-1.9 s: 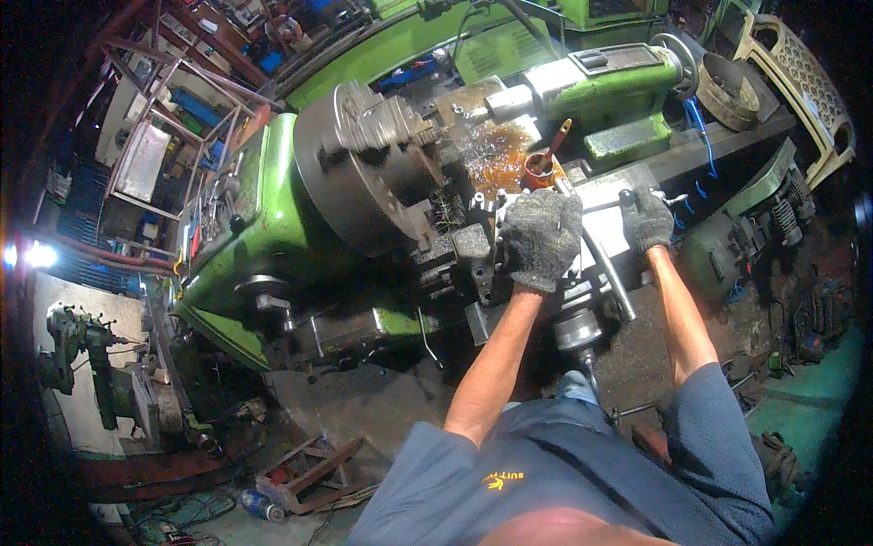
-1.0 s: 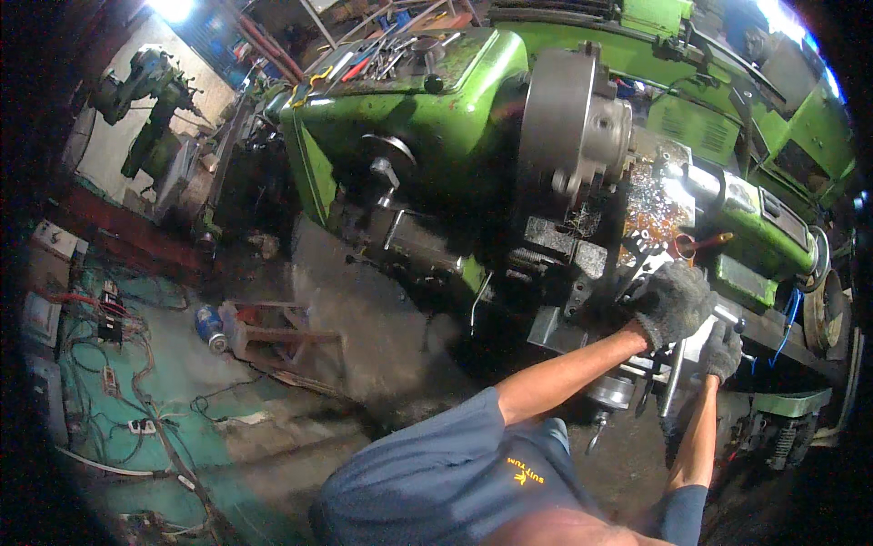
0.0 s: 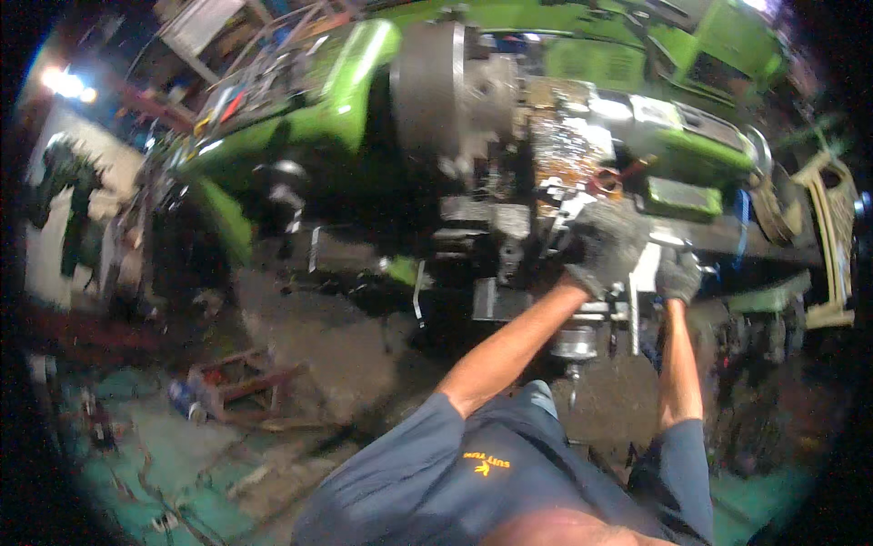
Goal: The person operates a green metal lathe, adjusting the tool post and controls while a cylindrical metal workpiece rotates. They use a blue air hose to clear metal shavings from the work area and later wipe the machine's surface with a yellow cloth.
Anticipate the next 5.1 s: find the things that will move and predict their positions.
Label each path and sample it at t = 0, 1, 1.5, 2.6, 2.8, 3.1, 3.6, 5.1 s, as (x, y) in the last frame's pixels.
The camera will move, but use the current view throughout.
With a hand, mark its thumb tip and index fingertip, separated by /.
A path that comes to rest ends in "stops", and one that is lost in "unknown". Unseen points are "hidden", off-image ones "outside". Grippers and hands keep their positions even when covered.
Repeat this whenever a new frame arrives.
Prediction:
left hand: (643, 225)/(627, 228) (633, 230)/(622, 230) (699, 246)/(685, 239) (683, 269)/(684, 260) stops
right hand: (669, 246)/(676, 243) (667, 258)/(668, 259) (764, 192)/(769, 193) (762, 156)/(765, 157) (761, 156)/(765, 155) (764, 161)/(770, 164) stops

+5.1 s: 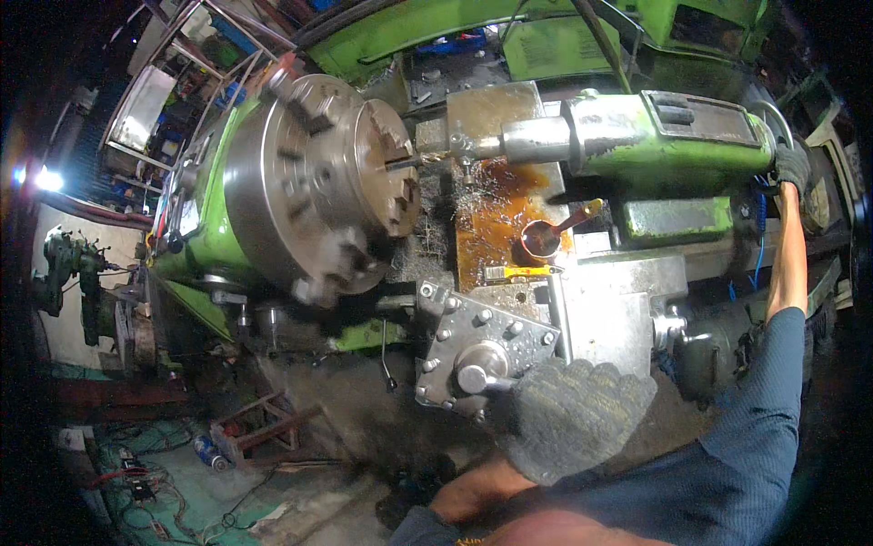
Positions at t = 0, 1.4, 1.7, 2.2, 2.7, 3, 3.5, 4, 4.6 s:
blue air blow gun: (761, 207) (761, 207) (761, 207) (761, 207) (747, 203) (794, 235) (663, 159) (565, 146) (540, 139)
tailstock handwheel: (772, 139) (772, 139) (773, 141) (789, 151) stops
left hand: (624, 399)/(631, 383) (620, 408)/(633, 388) (619, 411)/(631, 393) (598, 383)/(593, 381) (589, 358)/(575, 386) (583, 346)/(571, 362) (596, 324)/(572, 343) (595, 329)/(571, 347) (601, 330)/(581, 345)
right hand: (783, 143)/(787, 139) (784, 139)/(786, 142) (785, 142)/(789, 142) (782, 152)/(790, 142) (743, 190)/(742, 181) (774, 231)/(780, 219) (668, 199)/(657, 160) (600, 175)/(580, 142) (573, 173)/(564, 145)

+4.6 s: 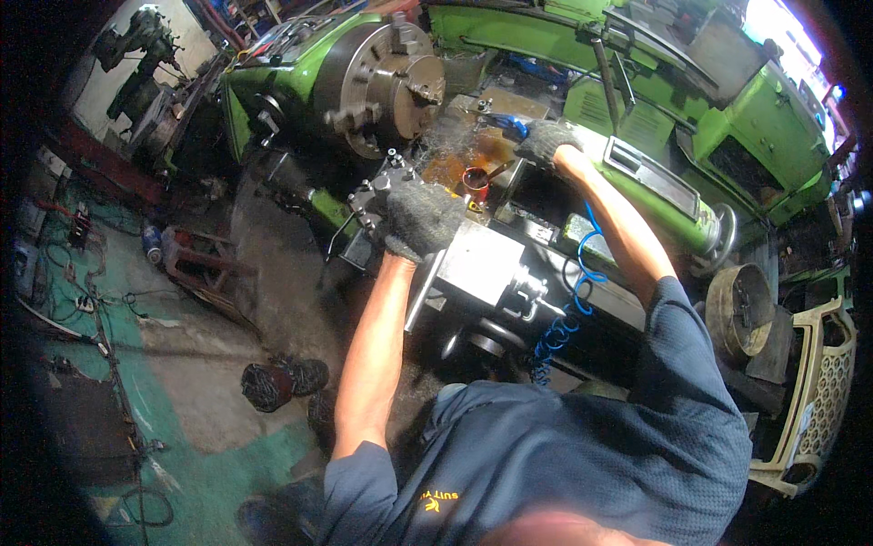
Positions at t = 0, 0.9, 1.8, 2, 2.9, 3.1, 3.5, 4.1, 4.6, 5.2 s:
blue air blow gun: (513, 126) (514, 131) (497, 116) (487, 119) (490, 116) (491, 116) (487, 119) (497, 126) (529, 144) (724, 327)
right hand: (518, 150)/(526, 137) (520, 155)/(521, 133) (484, 139)/(498, 137) (484, 141)/(497, 139) (489, 141)/(502, 143) (484, 145)/(495, 146) (487, 146)/(496, 144) (497, 148)/(507, 141) (543, 175)/(550, 174) (692, 328)/(690, 336)

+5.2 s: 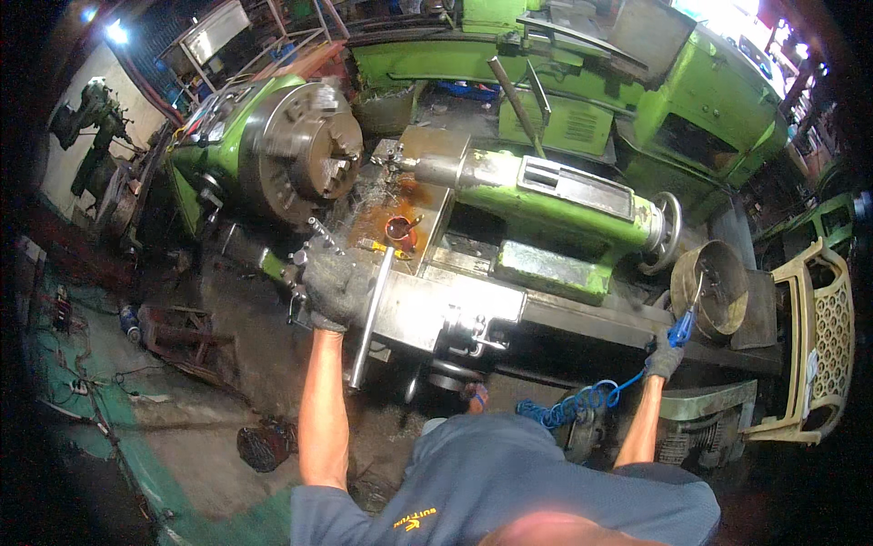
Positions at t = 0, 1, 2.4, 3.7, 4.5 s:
blue air blow gun: (681, 329) (626, 284) (476, 253) stops
thin lever with black knob: (276, 296) (276, 296) (299, 293) (289, 292) (289, 292)
left hand: (370, 272)/(360, 270) (354, 293)/(347, 276) (303, 314)/(302, 318) (183, 175)/(188, 169) (248, 239)/(243, 238)
right hand: (659, 325)/(659, 333) (644, 301)/(668, 294) (436, 484)/(449, 485) (281, 245)/(299, 236) (308, 211)/(306, 219)

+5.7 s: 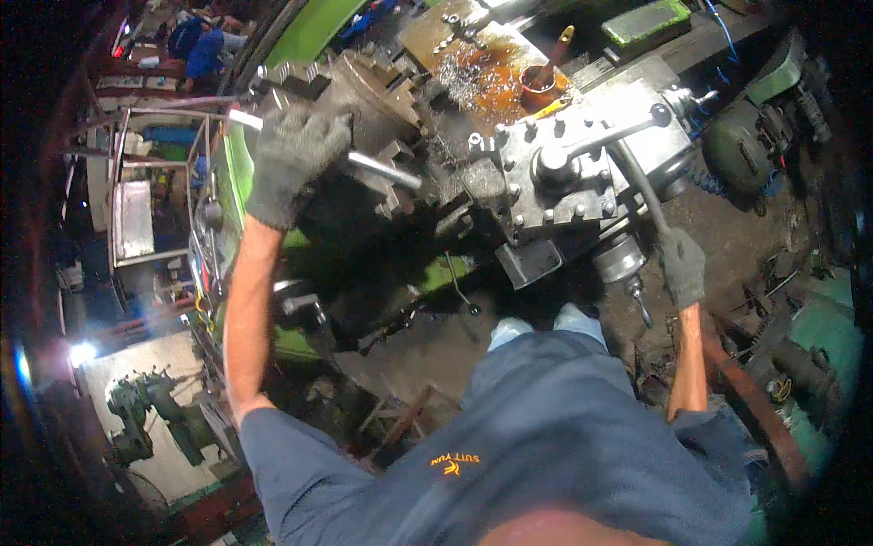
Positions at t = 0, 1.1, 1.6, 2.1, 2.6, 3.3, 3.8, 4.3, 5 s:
long steel pipe: (641, 184) (439, 87) (403, 72) (408, 9) (526, 6) (624, 26) (624, 155) (596, 212) (596, 212)
T-handle chuck key: (327, 150) (263, 75) (271, 65) (284, 36) (307, 50) (287, 77) (282, 36) (295, 91) hidden
left hand: (332, 136)/(342, 124) (297, 68)/(295, 56) (304, 56)/(302, 49) (318, 36)/(313, 23) (292, 43)/(283, 48) (310, 105)/(317, 72) (290, 24)/(285, 28) (287, 64)/(278, 53) (279, 58)/(284, 65)
right hand: (667, 232)/(668, 242) (546, 173)/(569, 176) (524, 124)/(581, 125) (577, 16)/(594, 9) outside (678, 79)/(678, 70) (633, 193)/(650, 194) (643, 60)/(645, 45) (450, 63)/(447, 58)

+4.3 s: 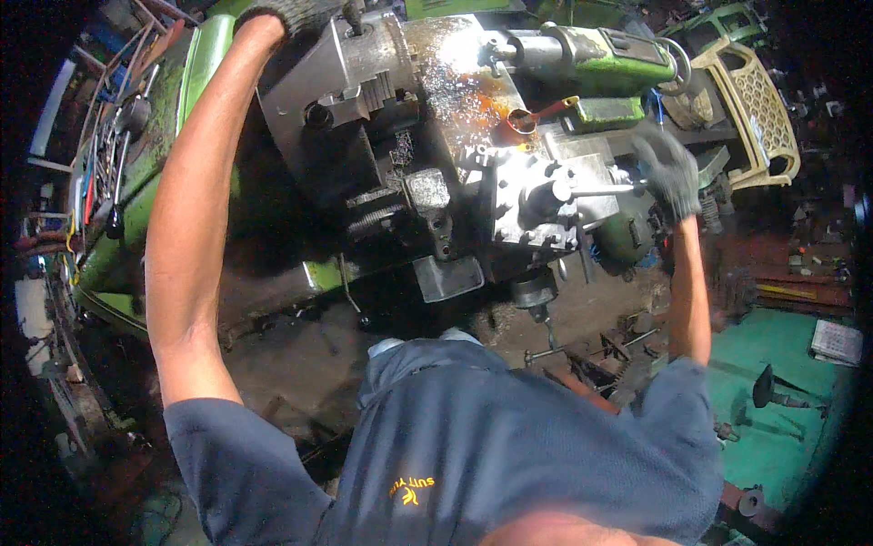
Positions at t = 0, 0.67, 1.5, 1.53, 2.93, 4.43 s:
T-handle chuck key: (341, 11) hidden hidden hidden outside outside
left hand: outside outside outside outside outside outside/(295, 1)
right hand: (631, 146)/(634, 136) (449, 72)/(444, 66) (454, 60)/(455, 55) (455, 59)/(455, 54) (442, 71)/(447, 64) (699, 103)/(689, 107)

